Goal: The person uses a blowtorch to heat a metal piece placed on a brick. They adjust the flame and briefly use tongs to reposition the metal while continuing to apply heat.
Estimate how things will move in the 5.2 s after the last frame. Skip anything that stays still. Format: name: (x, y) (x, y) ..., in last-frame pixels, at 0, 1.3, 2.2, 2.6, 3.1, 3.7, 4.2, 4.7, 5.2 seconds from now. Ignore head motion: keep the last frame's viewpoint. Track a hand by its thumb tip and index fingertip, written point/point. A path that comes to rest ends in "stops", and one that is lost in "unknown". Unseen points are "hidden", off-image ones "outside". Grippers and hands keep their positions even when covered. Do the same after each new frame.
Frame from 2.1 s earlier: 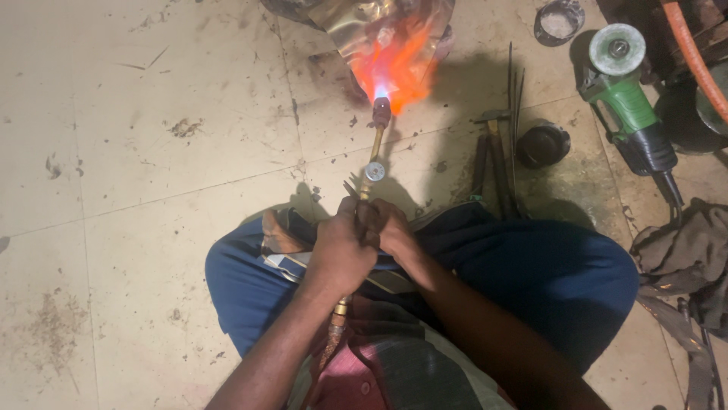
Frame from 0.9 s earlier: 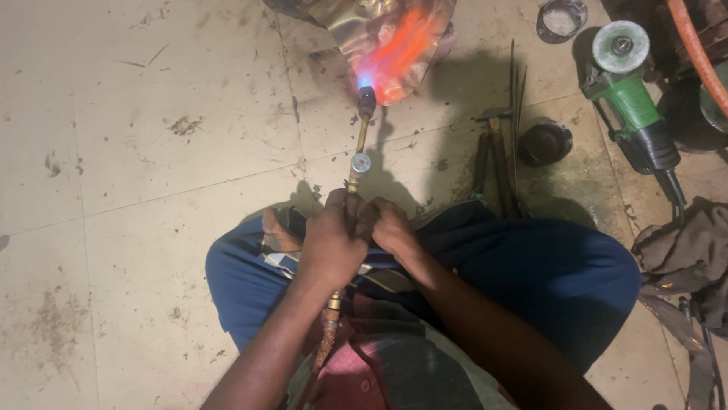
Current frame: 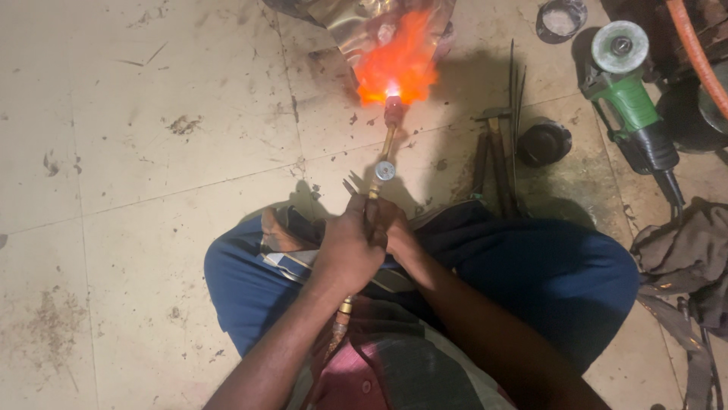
brass gas blowtorch: (379, 177) (383, 119) (392, 142) (393, 125) (391, 122) (393, 122) (361, 162) (366, 187) (363, 189)
left hand: (378, 230)/(370, 210) (386, 178)/(378, 155) (391, 199)/(384, 177) (393, 183)/(385, 164) (393, 179)/(385, 162) (395, 182)/(387, 161) (367, 215)/(358, 198) (366, 238)/(362, 222) (361, 244)/(357, 228)
right hand: (354, 220)/(357, 211) (350, 219)/(351, 199) (352, 214)/(356, 193) (359, 215)/(356, 196) (358, 218)/(356, 198) (356, 217)/(355, 197) (364, 213)/(368, 211) (369, 215)/(372, 213) (371, 217)/(373, 216)

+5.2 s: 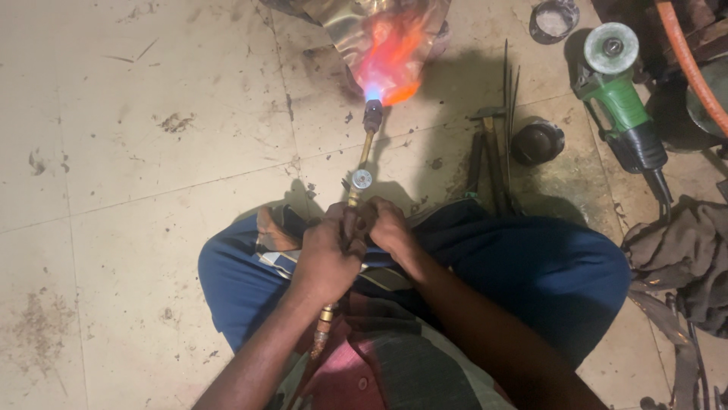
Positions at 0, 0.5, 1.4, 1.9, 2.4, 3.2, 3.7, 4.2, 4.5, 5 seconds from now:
brass gas blowtorch: (357, 186) (359, 185) (351, 171) (315, 136) (275, 122) (256, 121) (249, 124) (298, 131) (355, 139) (360, 140)
embossed brass sheet: (384, 28) (384, 28) (384, 28) (384, 28) (384, 28) outside outside (431, 11) (456, 14) (452, 13)
small metal tongs: (346, 187) (348, 188) (371, 162) (385, 146) (355, 79) (422, 57) (478, 14) (512, 61) (514, 83) (491, 92)
left hand: (355, 240)/(351, 225) (357, 242)/(354, 224) (354, 224)/(353, 200) (325, 193)/(324, 170) (294, 181)/(296, 157) (280, 176)/(282, 156) (276, 181)/(278, 156) (313, 193)/(318, 167) (360, 198)/(364, 175) (368, 195)/(363, 191)
right hand: (363, 214)/(365, 214) (360, 209)/(365, 212) (364, 207)/(365, 210) (392, 164)/(385, 171) (352, 98)/(348, 99) (408, 82)/(405, 83) (509, 34)/(491, 47) (527, 86)/(515, 95) (518, 104)/(502, 107) (500, 109)/(487, 125)

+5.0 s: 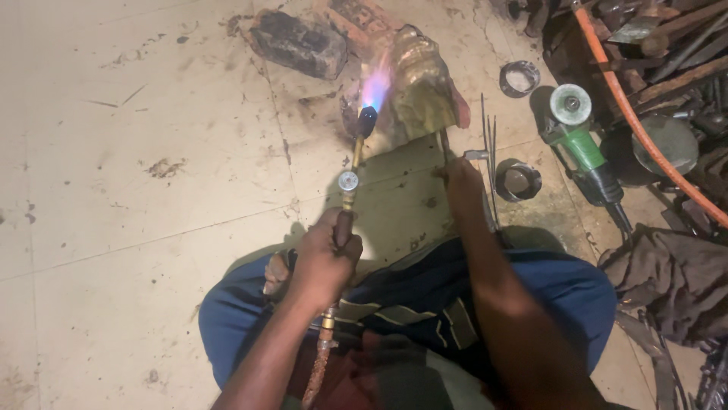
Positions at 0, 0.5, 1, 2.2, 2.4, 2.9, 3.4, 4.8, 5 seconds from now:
brass gas blowtorch: (348, 188) (293, 184) (304, 197) (330, 215) (330, 218) (322, 218) stops
embossed brass sheet: (417, 87) (413, 72) (383, 96) (388, 100) (392, 101) (389, 103) (397, 96) (360, 78) (360, 77)
small metal tongs: (445, 148) (480, 114) (455, 79) (457, 170) (461, 159) (460, 154) (462, 146) (428, 42) (426, 42)
left hand: (356, 237)/(351, 234) (308, 240)/(310, 214) (320, 251)/(319, 227) (343, 265)/(343, 241) (344, 267)/(343, 241) (340, 264)/(336, 236) (339, 266)/(332, 238) stops
right hand: (453, 162)/(443, 174) (484, 124)/(483, 138) (462, 87)/(469, 80) (476, 184)/(474, 165) (474, 174)/(476, 168) (473, 174)/(478, 154) (473, 157)/(481, 156) (450, 44)/(454, 33) (444, 46)/(457, 36)

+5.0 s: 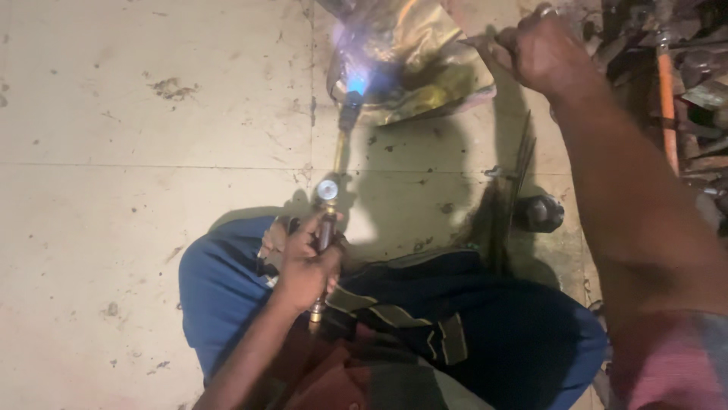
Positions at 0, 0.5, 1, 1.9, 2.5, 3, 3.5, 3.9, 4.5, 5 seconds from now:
brass gas blowtorch: (330, 195) (362, 198) (339, 186) (329, 192) (314, 186) (304, 182) (349, 181) (374, 169) (392, 127) (415, 132)
embossed brass sheet: (412, 59) (401, 64) (401, 64) (401, 64) (395, 49) (440, 17) (454, 62) (449, 77) stops
small metal tongs: (481, 42) (541, 158) (450, 236) (435, 153) (418, 123) (436, 97) (417, 122) (398, 200) (393, 230) (380, 217)
left hand: (338, 251)/(340, 214) (356, 250)/(358, 223) (351, 235)/(348, 212) (348, 238)/(343, 212) (338, 231)/(332, 203) (329, 228)/(322, 199) (360, 232)/(359, 206) (374, 216)/(378, 193) (394, 186)/(397, 165) (415, 192)/(414, 172)
right hand: (499, 53)/(512, 47) (549, 169)/(551, 182) (458, 248)/(467, 245) (445, 169)/(448, 175) (422, 137)/(426, 141) (438, 115)/(427, 135) (414, 132)/(404, 136) (404, 216)/(403, 221) (396, 244)/(403, 247) (378, 236)/(385, 232)

